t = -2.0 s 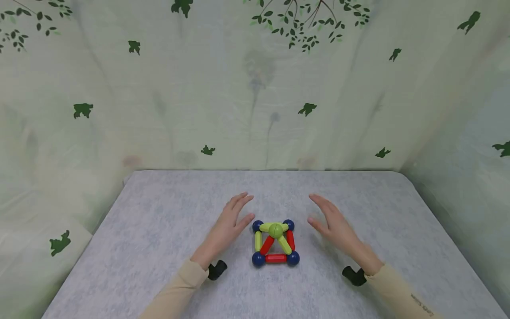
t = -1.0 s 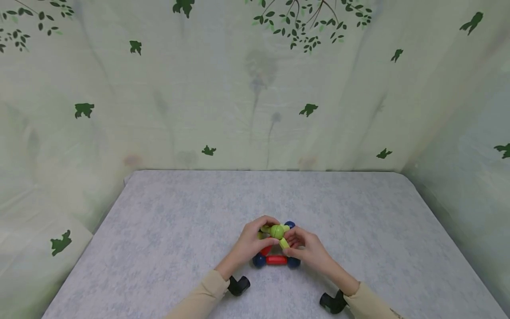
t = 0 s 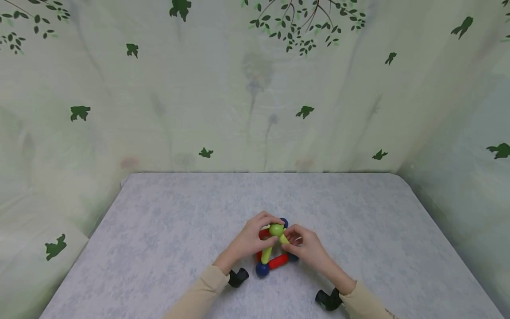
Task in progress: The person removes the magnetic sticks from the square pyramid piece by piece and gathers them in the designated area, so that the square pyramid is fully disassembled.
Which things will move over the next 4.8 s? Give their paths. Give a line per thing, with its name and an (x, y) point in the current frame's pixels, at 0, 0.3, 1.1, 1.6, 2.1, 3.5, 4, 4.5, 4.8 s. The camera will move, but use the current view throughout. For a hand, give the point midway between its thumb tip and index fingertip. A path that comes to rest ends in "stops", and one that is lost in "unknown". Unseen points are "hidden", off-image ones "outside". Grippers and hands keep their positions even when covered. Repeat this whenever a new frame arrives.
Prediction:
green magnetic ball: (276, 229) (274, 228) (276, 234) (278, 234) (281, 228) (279, 235) (271, 216) (265, 197) (267, 194)
lime green magnetic stick: (267, 253) (265, 253) (265, 260) (263, 259) (265, 235) stops
lime green magnetic stick: (284, 240) (282, 245) (285, 257) (285, 259) (274, 252) (263, 254) stops
red magnetic stick: (265, 234) (263, 232) (265, 238) (267, 236) hidden hidden (283, 236) stops
lime green magnetic stick: (277, 227) (281, 226) (285, 235) (288, 237) (290, 238) (286, 256) stops
dark blue magnetic ball: (262, 270) (258, 268) (258, 275) (254, 271) hidden hidden (254, 233) stops
red magnetic stick: (259, 256) (257, 254) (258, 259) (257, 257) hidden (272, 234) stops
red magnetic stick: (278, 261) (275, 264) (275, 272) (273, 272) (262, 259) (255, 249) stops
dark blue magnetic ball: (293, 257) (292, 261) (293, 269) (291, 273) (273, 269) (256, 268) stops
lime green magnetic stick: hidden hidden (290, 253) (292, 255) (285, 257) (274, 268) stops
dark blue magnetic ball: (284, 223) (285, 225) (290, 234) (294, 237) (298, 244) (292, 269) stops
dark blue magnetic ball: hidden hidden hidden (262, 237) hidden (288, 233) stops
left hand: (273, 231) (272, 230) (273, 235) (275, 235) (277, 230) (274, 235) (265, 215) (260, 197) (261, 194)

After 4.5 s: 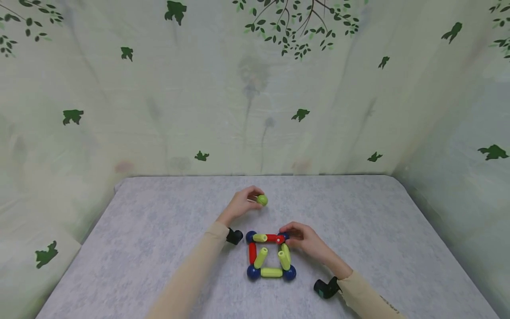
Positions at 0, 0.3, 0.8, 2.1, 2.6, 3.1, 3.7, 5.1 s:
lime green magnetic stick: (260, 237) (260, 237) (260, 237) (260, 235) (241, 215) (226, 203) stops
lime green magnetic stick: (261, 258) (261, 258) (261, 258) (261, 258) (261, 258) (261, 258) (261, 258) (242, 232)
left hand: (256, 200) (258, 197) (260, 195) (256, 236) (236, 215) (221, 203) (220, 202) (238, 232)

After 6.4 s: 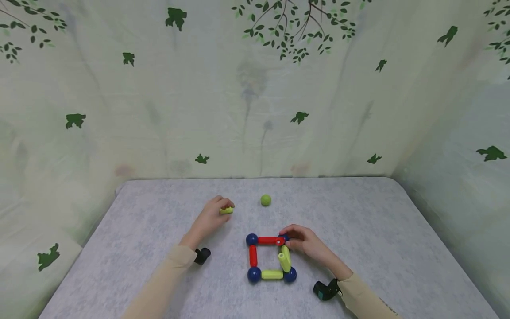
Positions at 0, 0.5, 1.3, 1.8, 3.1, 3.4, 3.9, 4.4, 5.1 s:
red magnetic stick: (280, 241) (278, 241) (247, 227) (224, 215) stops
lime green magnetic stick: (284, 262) (284, 262) (284, 262) (284, 262) (281, 263) (276, 262) (239, 228) (226, 220) (225, 221)
left hand: (226, 212) (272, 242) (236, 228) (212, 216) (275, 265) (269, 266) (231, 229) (215, 221) (243, 240)

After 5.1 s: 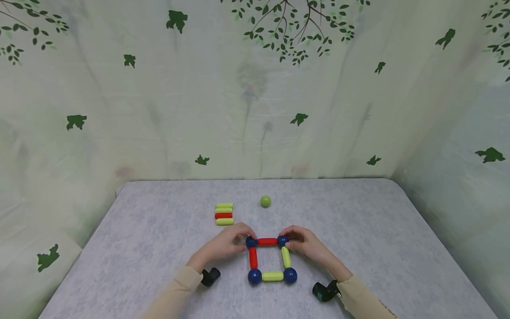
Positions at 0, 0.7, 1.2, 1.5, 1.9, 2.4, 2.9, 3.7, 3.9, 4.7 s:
dark blue magnetic ball: (252, 242) (253, 238) (256, 232) (256, 228) (258, 212) (264, 209) stops
red magnetic stick: (268, 242) (268, 242) (272, 236) (272, 237) (272, 237) (272, 237) (272, 238) (232, 228) (226, 227) (224, 227)
left hand: (243, 241) (248, 241) (255, 235) (255, 231) (253, 211) (255, 209) (262, 238) (222, 229) (215, 228) (252, 248)

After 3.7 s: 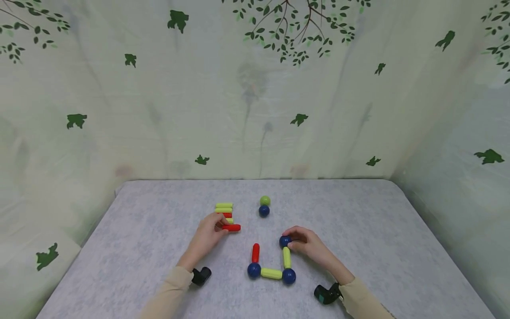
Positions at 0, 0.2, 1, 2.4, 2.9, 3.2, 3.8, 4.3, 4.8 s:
red magnetic stick: (256, 253) (256, 253) (256, 252) (224, 233) stops
dark blue magnetic ball: (254, 270) (254, 270) (254, 270) (254, 270) (254, 270) (254, 272) (256, 262) (255, 216) (257, 208)
left hand: (221, 229) (214, 227) (252, 248) (213, 233) (247, 267) (253, 277) (255, 264) (251, 214) (252, 206)

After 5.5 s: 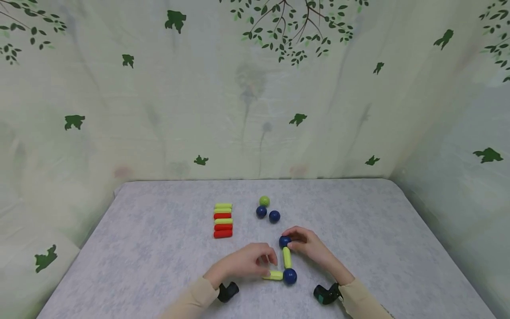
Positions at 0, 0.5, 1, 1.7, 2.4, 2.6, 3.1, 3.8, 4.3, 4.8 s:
lime green magnetic stick: (273, 276) (272, 275) (248, 255) (224, 239) stops
dark blue magnetic ball: (290, 276) (290, 276) (290, 276) (290, 276) (267, 268) (263, 264) (257, 235) (267, 222) stops
lime green magnetic stick: (287, 257) (287, 257) (287, 257) (287, 257) (279, 256) (279, 256) (279, 256) (279, 256) (277, 257) (245, 253)
left hand: (266, 268) (269, 275) (241, 255) (217, 239) (267, 268) (262, 265) (254, 234) (262, 224) (271, 258) (236, 253)

